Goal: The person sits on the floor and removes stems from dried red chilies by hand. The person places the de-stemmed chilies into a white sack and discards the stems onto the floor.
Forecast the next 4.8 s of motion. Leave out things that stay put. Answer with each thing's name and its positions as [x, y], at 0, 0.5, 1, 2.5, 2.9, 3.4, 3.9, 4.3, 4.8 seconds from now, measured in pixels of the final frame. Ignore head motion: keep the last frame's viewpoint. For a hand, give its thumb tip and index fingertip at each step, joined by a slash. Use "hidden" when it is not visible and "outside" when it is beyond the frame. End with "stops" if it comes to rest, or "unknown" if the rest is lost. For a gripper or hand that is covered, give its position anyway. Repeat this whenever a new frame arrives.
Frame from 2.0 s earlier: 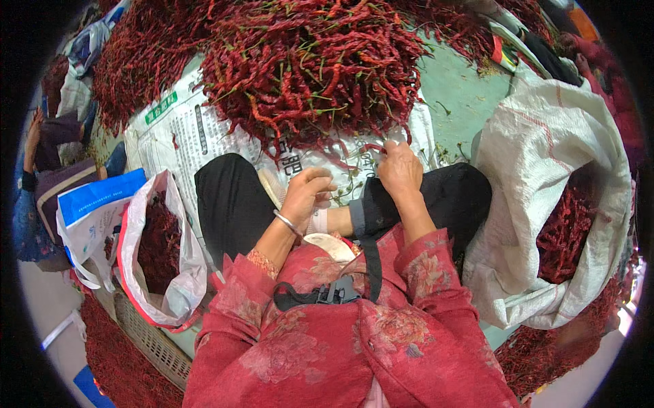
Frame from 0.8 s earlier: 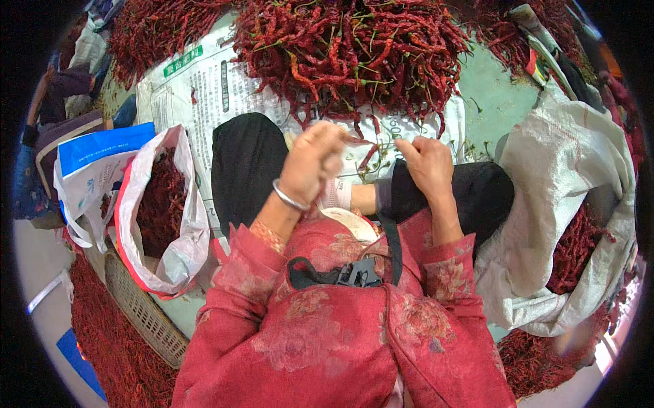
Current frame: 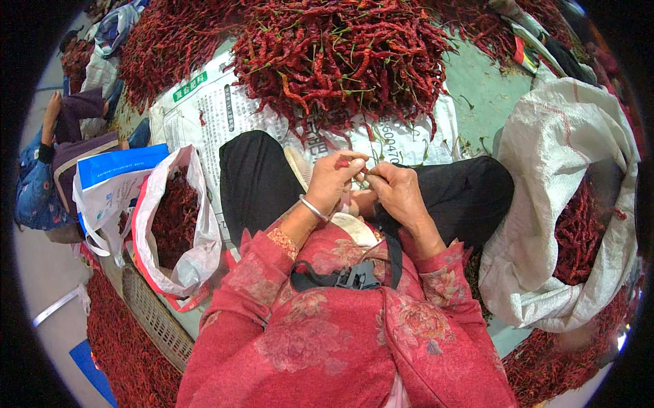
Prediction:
small bunch of dried red chilies: [344, 169] [301, 169] [340, 170] [350, 204] [312, 165] [331, 176] [319, 178] [340, 174] [347, 180]
left hand: [362, 161]/[367, 157] [299, 140]/[304, 133] [342, 148]/[356, 146] [372, 216]/[368, 223] [330, 145]/[335, 138] [338, 145]/[339, 150] [319, 139]/[322, 142] [353, 151]/[360, 157] [367, 176]/[369, 175]
right hand: [371, 174]/[372, 174] [356, 157]/[369, 150] [351, 178]/[361, 185] [380, 189]/[382, 196] [375, 138]/[378, 132] [357, 170]/[358, 171] [356, 144]/[364, 144] [362, 178]/[368, 186] [371, 169]/[371, 165]

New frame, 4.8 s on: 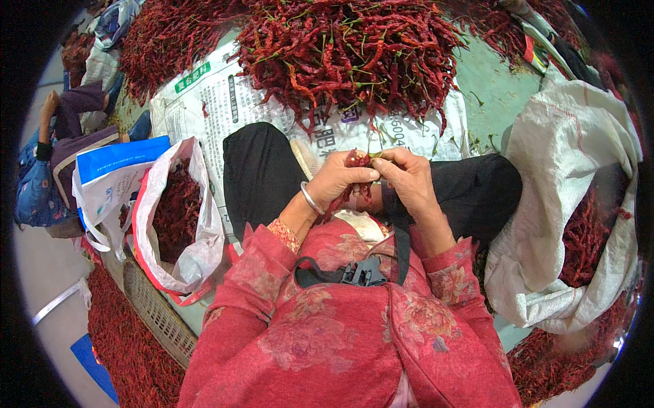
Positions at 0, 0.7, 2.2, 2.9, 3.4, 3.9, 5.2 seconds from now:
left hand: [376, 170]/[378, 169] [372, 167]/[371, 166] [369, 134]/[376, 134] [396, 99]/[397, 87] [299, 115]/[295, 108] [300, 68]/[294, 71] [181, 199]/[171, 200]
right hand: [380, 163]/[380, 159] [378, 164]/[377, 146] [361, 165]/[358, 164] [385, 144]/[384, 151] [367, 175]/[364, 172] [408, 137]/[412, 136] [376, 98]/[370, 91]

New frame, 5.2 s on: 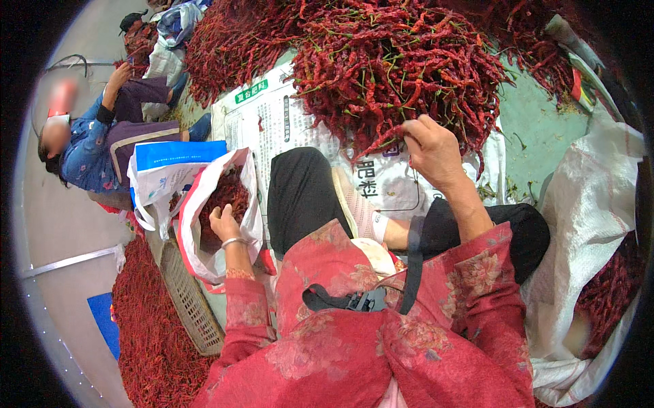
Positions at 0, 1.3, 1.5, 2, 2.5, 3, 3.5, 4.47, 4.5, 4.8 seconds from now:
large bunch of dried red chilies: [380, 142] [379, 178] [387, 171] [363, 164] [392, 162] [356, 175] [335, 183] [349, 183] [353, 185] [368, 195]
left hand: [229, 201]/[220, 200] [387, 144]/[394, 145] [392, 159]/[394, 156] [382, 158]/[394, 135] [404, 160]/[402, 161] [375, 156]/[374, 156] [376, 193]/[387, 169] [364, 163]/[365, 161] [370, 166]/[370, 164] [384, 173]/[390, 170]
right hand: [413, 136]/[408, 129] [404, 139]/[407, 127] [425, 132]/[423, 123] [390, 144]/[395, 145] [440, 124]/[437, 128] [395, 140]/[402, 148] [392, 188]/[390, 188] [389, 174]/[395, 172] [391, 179]/[395, 179] [393, 204]/[395, 195]

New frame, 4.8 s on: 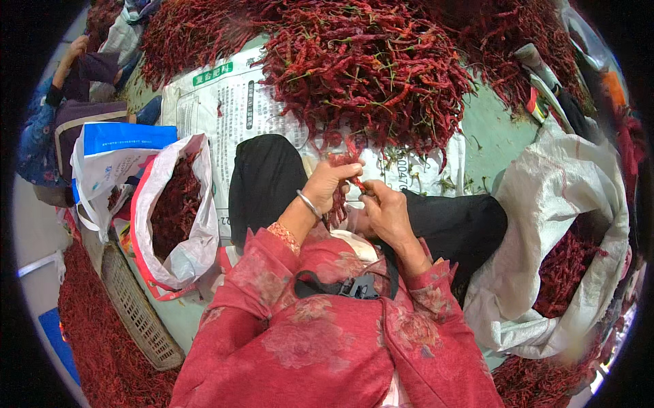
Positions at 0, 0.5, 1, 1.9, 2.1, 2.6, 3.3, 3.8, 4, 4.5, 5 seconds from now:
large bunch of dried red chilies: [340, 186] [321, 174] [343, 188] [299, 162] [311, 163] [348, 186] [299, 155] [292, 157] [319, 172] [358, 198] [362, 192]
left hand: [358, 165]/[361, 162] [330, 146]/[323, 156] [360, 166]/[365, 166] [295, 135]/[306, 132] [310, 137]/[321, 135] [362, 171]/[368, 168] [295, 133]/[305, 132] [296, 135]/[295, 141] [329, 149]/[329, 154] [374, 188]/[381, 181] [376, 180]/[388, 174]
right hand: [365, 195]/[366, 186] [367, 184]/[377, 184] [361, 187]/[359, 185] [338, 150]/[345, 145] [352, 162]/[360, 165] [376, 173]/[381, 173] [371, 183]/[375, 190] [334, 147]/[345, 148] [368, 178]/[372, 183] [368, 224]/[367, 224] [357, 224]/[364, 233]

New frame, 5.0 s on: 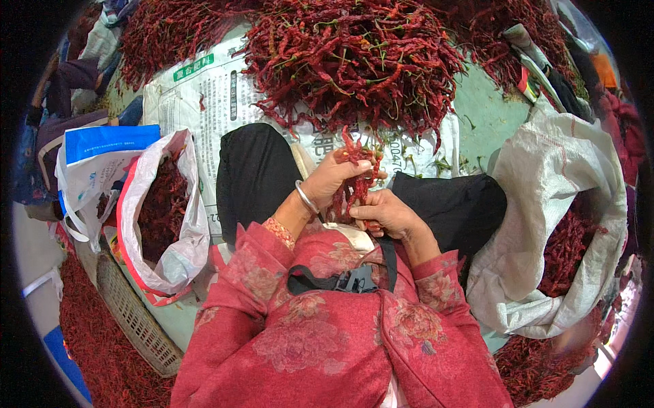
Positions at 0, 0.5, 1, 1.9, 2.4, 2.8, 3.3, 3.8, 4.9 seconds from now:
large bunch of dried red chilies: [355, 175] [347, 179] [354, 180] [314, 153] [350, 176] [302, 154] [344, 172] [351, 173] [356, 167]
left hand: [370, 162]/[381, 155] [373, 171]/[371, 173] [377, 178]/[376, 181] [312, 127]/[319, 127] [373, 175]/[373, 177] [308, 128]/[308, 126] [357, 157]/[362, 153] [367, 179]/[365, 178] [367, 174]/[368, 168]
right hand: [352, 209]/[360, 218] [382, 167]/[380, 170] [380, 165]/[381, 167] [369, 160]/[366, 155] [379, 171]/[384, 170] [393, 161]/[400, 158] [370, 163]/[368, 171] [373, 167]/[377, 167] [386, 175]/[384, 164]

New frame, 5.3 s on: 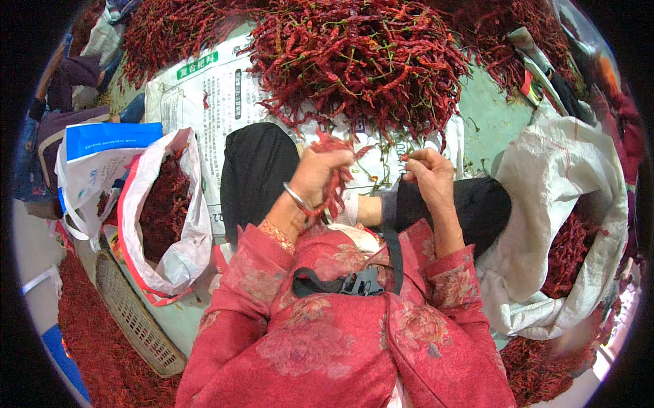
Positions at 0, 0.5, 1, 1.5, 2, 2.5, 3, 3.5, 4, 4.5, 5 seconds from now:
large bunch of dried red chilies: [332, 173] [329, 173] [470, 149] [559, 239] [559, 239] hidden hidden hidden hidden hidden hidden
white woven sack: [554, 224] [554, 224] [554, 224] [554, 224] [565, 237] [563, 217] [553, 225] stops
single dried red chili: hidden hidden hidden hidden hidden hidden [356, 150] [364, 151] [382, 204] [369, 215] [305, 141]
left hand: [352, 156]/[354, 153] [359, 165]/[360, 157] [556, 178]/[553, 163] [569, 221]/[575, 193] [533, 227]/[526, 213] [548, 199]/[556, 182] [474, 185]/[475, 161] [352, 143]/[344, 137] [383, 190]/[381, 184] [387, 207]/[391, 208] [311, 149]/[313, 140]
right hand: [412, 161]/[409, 158] [367, 170]/[371, 152] [389, 177]/[390, 171] [399, 176]/[400, 165] [516, 302]/[521, 297] [560, 212]/[576, 201] [582, 233]/[593, 220] [486, 200]/[482, 185] [385, 183]/[389, 183] [384, 186]/[393, 193] [341, 136]/[346, 139]

